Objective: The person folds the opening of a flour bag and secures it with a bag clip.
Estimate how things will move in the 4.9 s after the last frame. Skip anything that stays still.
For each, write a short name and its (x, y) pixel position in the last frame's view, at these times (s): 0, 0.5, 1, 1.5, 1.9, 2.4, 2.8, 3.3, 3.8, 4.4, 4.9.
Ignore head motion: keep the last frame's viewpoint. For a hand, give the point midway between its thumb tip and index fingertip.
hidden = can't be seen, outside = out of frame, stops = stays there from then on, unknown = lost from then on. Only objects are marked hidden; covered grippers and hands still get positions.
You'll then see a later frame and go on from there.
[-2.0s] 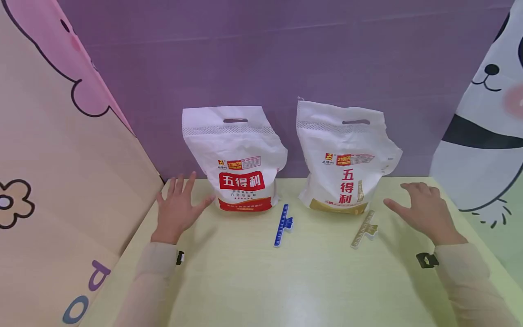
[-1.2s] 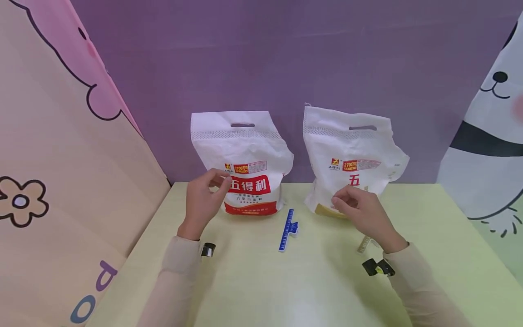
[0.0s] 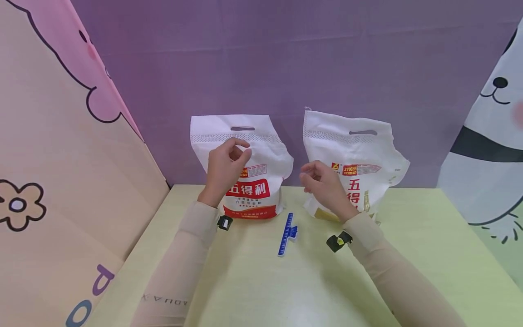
left hand: (243, 148) (248, 141) (249, 128) (250, 122) (253, 121) (252, 119) (253, 121) (254, 124) stops
right hand: (293, 173) (288, 168) (281, 163) (281, 160) (274, 165) stops

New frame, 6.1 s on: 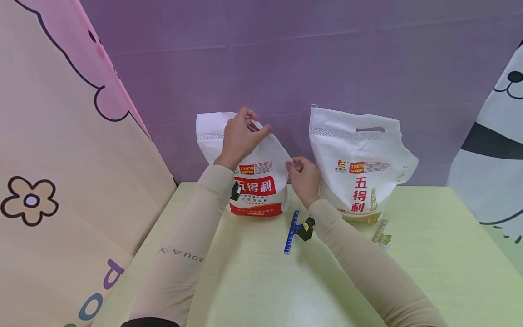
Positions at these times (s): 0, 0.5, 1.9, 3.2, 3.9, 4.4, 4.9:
left hand: (256, 126) (254, 126) (252, 125) (262, 137) (259, 138) (256, 140) (255, 140)

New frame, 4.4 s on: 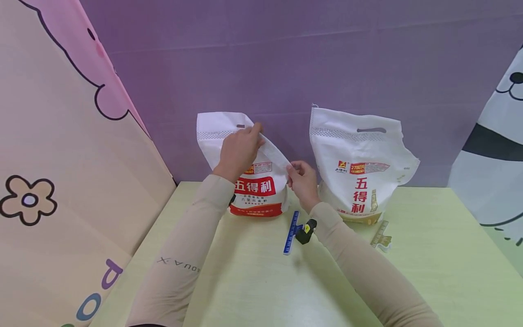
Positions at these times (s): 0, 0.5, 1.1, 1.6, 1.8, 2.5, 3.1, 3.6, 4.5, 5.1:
right hand: (280, 165) (283, 167) (284, 168) (287, 175) (287, 179) (290, 207) (292, 224) (293, 228) stops

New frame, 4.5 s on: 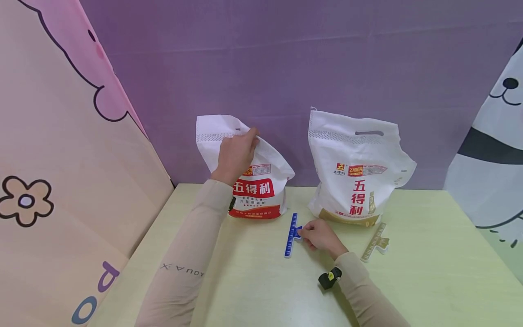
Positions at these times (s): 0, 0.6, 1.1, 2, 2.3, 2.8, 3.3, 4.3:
blue bag clip: (293, 234) (294, 233) (294, 229) (296, 216) (298, 210) (298, 196) (291, 181) (287, 162)
right hand: (293, 233) (293, 230) (294, 225) (296, 211) (296, 206) (297, 194) (291, 181) (288, 162)

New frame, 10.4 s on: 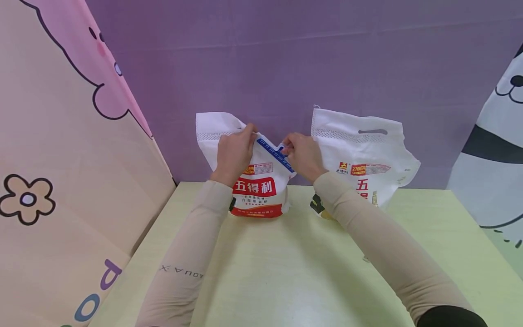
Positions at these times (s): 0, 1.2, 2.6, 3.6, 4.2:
white flour bag with red label: (252, 168) (251, 169) (256, 169) (241, 162) (241, 162)
left hand: (251, 135) (251, 137) (254, 137) (268, 152) (276, 170)
right hand: (277, 148) (275, 151) (275, 152) (294, 171) (330, 186)

